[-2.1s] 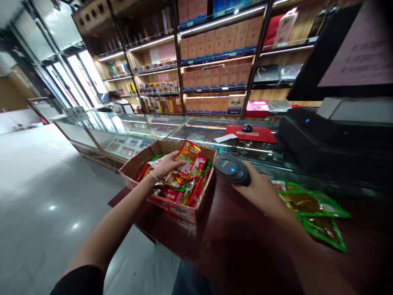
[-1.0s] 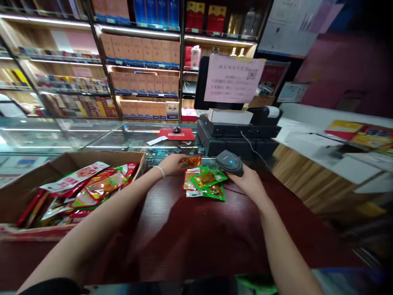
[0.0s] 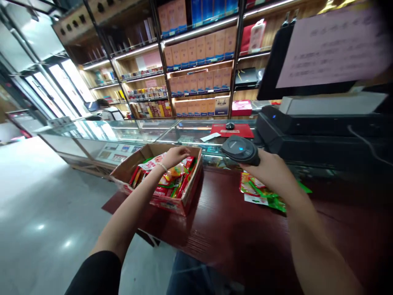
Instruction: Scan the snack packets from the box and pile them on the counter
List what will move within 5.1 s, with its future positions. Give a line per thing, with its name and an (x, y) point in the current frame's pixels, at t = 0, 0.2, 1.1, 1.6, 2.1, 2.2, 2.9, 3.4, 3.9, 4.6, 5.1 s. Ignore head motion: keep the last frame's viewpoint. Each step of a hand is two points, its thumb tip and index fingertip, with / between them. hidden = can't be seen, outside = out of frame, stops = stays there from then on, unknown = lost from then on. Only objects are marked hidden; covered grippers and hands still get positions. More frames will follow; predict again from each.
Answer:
black handheld barcode scanner: (241, 151) (213, 154) (206, 163) (201, 167) (202, 167) (204, 166) (329, 177) (336, 181) (243, 153) (213, 160) (215, 158)
red-edged orange snack packet: (176, 171) (176, 171) (173, 154) (171, 153) (170, 151) (169, 151) (269, 163) (289, 183) (279, 182) (261, 180) (261, 180)
green-edged snack packet: hidden hidden (167, 175) (167, 175) (167, 175) (167, 175) (167, 175) (167, 175) (167, 175) (172, 177) (178, 159)
left hand: (189, 155)/(190, 154) (179, 164)/(178, 161) (172, 154)/(171, 152) (171, 154)/(170, 151) (168, 150)/(168, 147) (168, 150)/(168, 146) (268, 168)/(265, 167) (279, 181)/(280, 174) (193, 150)/(194, 148) (186, 177)/(180, 180) (171, 153)/(172, 154)
right hand: (235, 162)/(236, 154) (215, 165)/(216, 157) unknown

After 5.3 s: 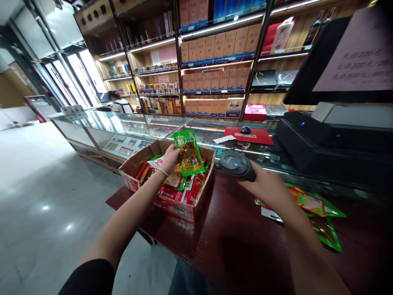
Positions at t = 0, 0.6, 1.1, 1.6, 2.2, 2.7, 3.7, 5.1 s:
black handheld barcode scanner: (237, 165) (222, 174) (303, 172) outside outside (285, 167) (228, 169) (352, 162)
green-edged snack packet: (189, 152) (189, 151) (229, 146) (369, 216) (378, 240) stops
red-edged orange snack packet: hidden hidden hidden hidden hidden hidden (181, 168) (244, 157)
left hand: (185, 150)/(182, 148) (185, 148)/(182, 145) (230, 149)/(226, 141) (345, 210)/(350, 209) (350, 210)/(348, 205) (213, 153)/(213, 152) (184, 163)/(181, 166) (247, 157)/(246, 150)
right hand: (237, 178)/(238, 165) (226, 186)/(227, 177) (306, 189)/(306, 178) outside outside (283, 183)/(283, 170) (229, 180)/(227, 169) (344, 177)/(342, 168)

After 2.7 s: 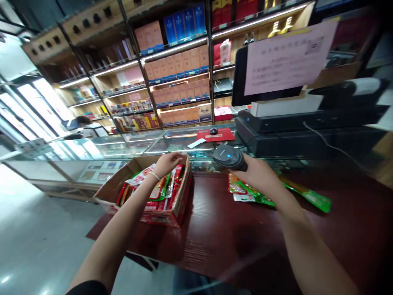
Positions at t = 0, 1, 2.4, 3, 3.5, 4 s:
black handheld barcode scanner: (230, 157) (194, 170) (266, 144) (380, 166) (296, 150) (198, 160)
red-edged orange snack packet: hidden (160, 179) (207, 156) (291, 191) (289, 203) (289, 203)
left hand: (182, 159)/(183, 158) (160, 174)/(160, 177) (208, 156)/(207, 150) (305, 198)/(298, 196) (241, 157)/(242, 156) (162, 165)/(165, 163)
right hand: (230, 170)/(230, 160) (196, 179)/(194, 169) (263, 155)/(264, 150) (372, 178)/(370, 169) (294, 164)/(294, 152) (199, 171)/(198, 160)

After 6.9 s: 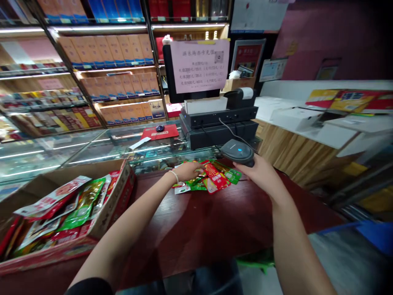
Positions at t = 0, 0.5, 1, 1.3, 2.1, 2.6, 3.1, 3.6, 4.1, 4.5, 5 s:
black handheld barcode scanner: (238, 152) (166, 151) (130, 163) (134, 163) (135, 163) (136, 163) (129, 170) (126, 176) (160, 159) (230, 151) (260, 157)
slim red snack packet: hidden hidden (106, 194) (106, 194) (66, 186) (69, 186) (90, 191) (91, 188) (95, 170) (186, 156) (225, 170)
left hand: (200, 172)/(206, 169) (119, 167)/(126, 162) (99, 184)/(102, 186) (111, 197)/(103, 203) (70, 166)/(76, 168) (81, 176)/(89, 171) (97, 188)/(106, 181) (97, 192)/(108, 178) (101, 172)/(109, 161) (183, 160)/(187, 154) (227, 180)/(226, 172)
right hand: (235, 164)/(236, 155) (163, 165)/(166, 153) (128, 176)/(131, 167) (132, 175)/(135, 167) (132, 174)/(136, 166) (132, 174)/(137, 166) (130, 182)/(131, 172) (127, 186)/(123, 176) (159, 171)/(160, 162) (225, 161)/(228, 153) (256, 166)/(256, 164)

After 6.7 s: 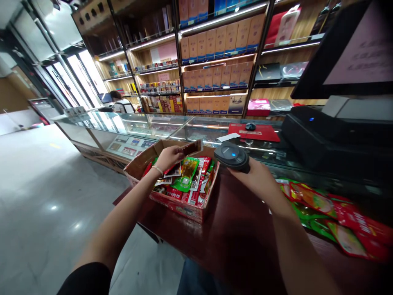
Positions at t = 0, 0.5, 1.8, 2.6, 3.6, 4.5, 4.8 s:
black handheld barcode scanner: (232, 157) (259, 154) outside (362, 167) (238, 157) (246, 155) (249, 154)
white and red snack packet: (189, 150) (211, 153) (345, 208) hidden (357, 210) stops
long green snack packet: (186, 174) (186, 174) (186, 174) (186, 174) (188, 175) (191, 154) (197, 152)
left hand: (183, 154)/(183, 154) (209, 158)/(206, 157) (362, 232)/(355, 212) (238, 151)/(238, 148) (199, 182)/(194, 168) (195, 153)/(189, 148) (197, 155)/(196, 152)
right hand: (229, 168)/(230, 160) (254, 166)/(258, 155) outside (347, 186)/(340, 173) (235, 168)/(235, 163) (241, 167)/(242, 159) (243, 165)/(244, 158)

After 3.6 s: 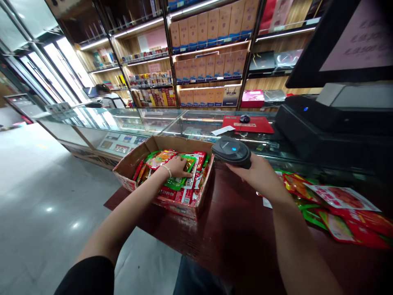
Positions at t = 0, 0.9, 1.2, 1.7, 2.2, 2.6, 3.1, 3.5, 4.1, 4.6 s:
black handheld barcode scanner: (232, 152) (240, 150) (243, 148) (235, 157) (314, 164) outside outside outside (235, 152) (238, 153)
long green snack packet: (182, 172) (184, 151) (189, 148) (192, 154) (224, 143) (346, 179) (389, 207) (361, 204) stops
left hand: (193, 178)/(188, 164) (188, 149)/(181, 144) (190, 151)/(189, 148) (191, 157)/(190, 156) (220, 147)/(218, 145) (316, 179)/(315, 176) (373, 225)/(366, 202) (304, 165)/(305, 156) (193, 157)/(187, 162) (195, 168)/(191, 166)
right hand: (229, 165)/(229, 158) (235, 162)/(236, 154) (237, 161)/(238, 153) (234, 170)/(232, 155) (310, 183)/(308, 171) outside outside outside (232, 166)/(233, 157) (235, 166)/(235, 156)

